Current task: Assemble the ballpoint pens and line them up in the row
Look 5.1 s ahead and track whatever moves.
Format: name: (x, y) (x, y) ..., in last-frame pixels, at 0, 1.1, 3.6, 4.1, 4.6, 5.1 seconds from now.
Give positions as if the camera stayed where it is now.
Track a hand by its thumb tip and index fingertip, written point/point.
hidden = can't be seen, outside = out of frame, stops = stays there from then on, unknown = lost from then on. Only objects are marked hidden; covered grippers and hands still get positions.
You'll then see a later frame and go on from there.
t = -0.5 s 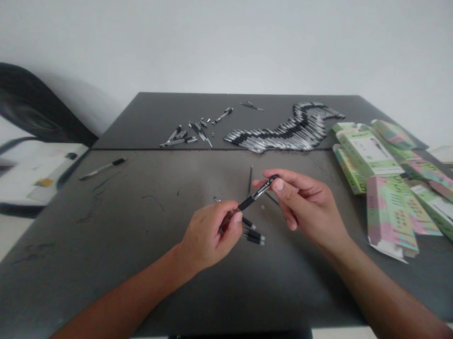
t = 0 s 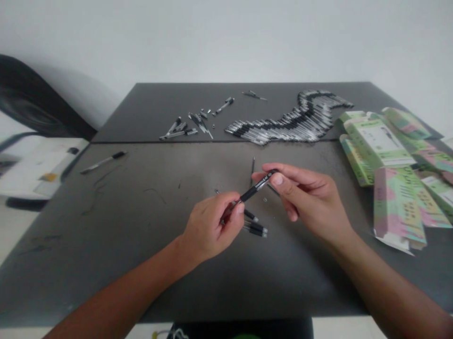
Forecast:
right hand: (270, 177)/(259, 168) (251, 198)/(243, 176) unknown

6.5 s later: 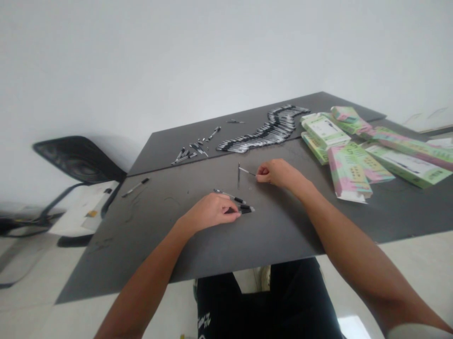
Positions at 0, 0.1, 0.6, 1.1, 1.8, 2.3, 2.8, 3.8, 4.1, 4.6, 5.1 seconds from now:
clear pen barrel with black grip: (235, 210) (235, 206) (235, 193) (232, 193) (233, 194) (234, 193) (206, 175) (187, 172) (180, 168) (184, 166) (190, 165)
thin ink refill: (252, 174) (253, 169) (256, 157) (257, 172) (258, 173) (257, 161) (198, 154) hidden hidden hidden hidden
left hand: (239, 215)/(240, 216) (241, 210)/(241, 211) (238, 191)/(239, 193) (234, 191)/(236, 192) (237, 193)/(236, 193) (236, 192)/(237, 193) (208, 171)/(208, 174) (189, 167)/(195, 177) (181, 167)/(190, 174) (183, 169)/(192, 174) (187, 168)/(198, 171)
right hand: (259, 178)/(258, 178) (257, 173)/(253, 169) (252, 158)/(243, 150) (279, 138)/(262, 159) (278, 142)/(263, 164) (251, 165)/(246, 180) (286, 130)/(274, 155) (248, 164)/(249, 160) (223, 154)/(223, 151) (193, 144)/(192, 144) (193, 147)/(195, 144)

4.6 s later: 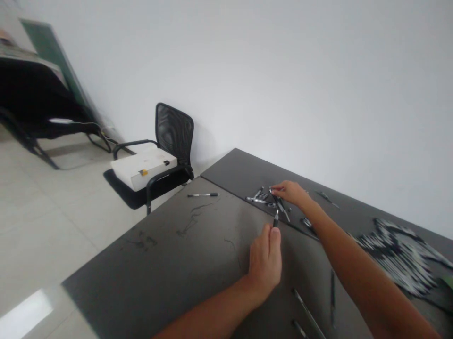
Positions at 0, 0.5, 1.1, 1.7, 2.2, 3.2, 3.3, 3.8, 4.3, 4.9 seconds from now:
clear pen barrel with black grip: (275, 227) (279, 229) (279, 229) (282, 232) (308, 264) outside outside outside outside outside
silver cone pen tip: hidden hidden (272, 190) (280, 189) (379, 308) outside outside outside outside outside
left hand: (272, 229)/(277, 242) (276, 232)/(282, 242) (276, 232)/(283, 243) (279, 235)/(285, 246) (312, 268)/(308, 279) outside outside outside outside outside
right hand: (274, 192)/(272, 189) (271, 193)/(272, 190) (271, 193)/(273, 189) (279, 191)/(280, 191) (378, 307)/(368, 300) outside outside outside outside outside

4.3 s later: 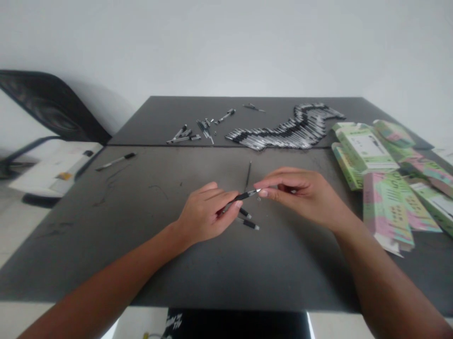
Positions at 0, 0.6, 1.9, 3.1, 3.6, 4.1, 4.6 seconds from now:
silver cone pen tip: (258, 190) (255, 194) (251, 188) stops
left hand: (240, 203)/(240, 202) (243, 205)/(241, 204) (245, 207)/(243, 221) (244, 211)/(244, 224) stops
right hand: (261, 194)/(253, 188) (256, 196)/(258, 195) (242, 197)/(242, 187) (245, 194)/(232, 189) (255, 188)/(236, 180) (251, 190)/(233, 186) (247, 192)/(235, 189)

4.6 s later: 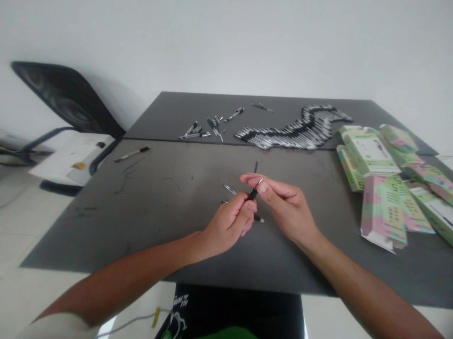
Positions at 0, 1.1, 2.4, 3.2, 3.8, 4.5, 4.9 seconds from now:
clear pen barrel with black grip: (249, 200) (249, 198) (248, 196) (242, 196) (233, 194) (231, 189) (237, 184)
silver cone pen tip: (259, 183) (259, 182) (259, 182) (252, 179) (251, 184) (247, 177) (250, 169)
clear pen cap with black clip: hidden hidden hidden hidden hidden (207, 134) (254, 162)
left hand: (253, 204)/(251, 216) (253, 203)/(249, 216) (253, 200)/(248, 214) (245, 198)/(246, 211) (236, 201)/(244, 197) (232, 193)/(242, 193) (238, 185)/(246, 192)
right hand: (258, 186)/(248, 183) (257, 186)/(250, 181) (258, 184)/(250, 178) (276, 162)/(265, 169) (207, 139)/(206, 136) (207, 135)/(207, 137) (254, 169)/(253, 163)

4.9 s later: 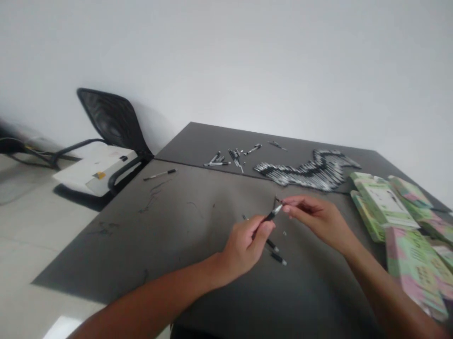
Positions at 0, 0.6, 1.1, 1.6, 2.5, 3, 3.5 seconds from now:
clear pen barrel with black grip: (266, 221) (276, 245) (277, 247) (278, 248) (283, 260) (283, 257) (283, 242)
silver cone pen tip: (279, 208) (295, 239) (296, 242) (297, 244) hidden hidden hidden
clear pen cap with black clip: (280, 201) (310, 234) (321, 239) (323, 240) (315, 261) (310, 257) (299, 229)
left hand: (270, 224)/(272, 230) (283, 248)/(283, 248) (285, 252)/(284, 253) (286, 252)/(283, 254) (291, 269)/(288, 264) (291, 264)/(286, 263) (277, 245)/(275, 268)
right hand: (282, 209)/(278, 201) (318, 235)/(306, 229) (316, 241)/(308, 237) (320, 240)/(312, 239) (349, 250)/(303, 205) (358, 240)/(310, 200) (296, 245)/(287, 239)

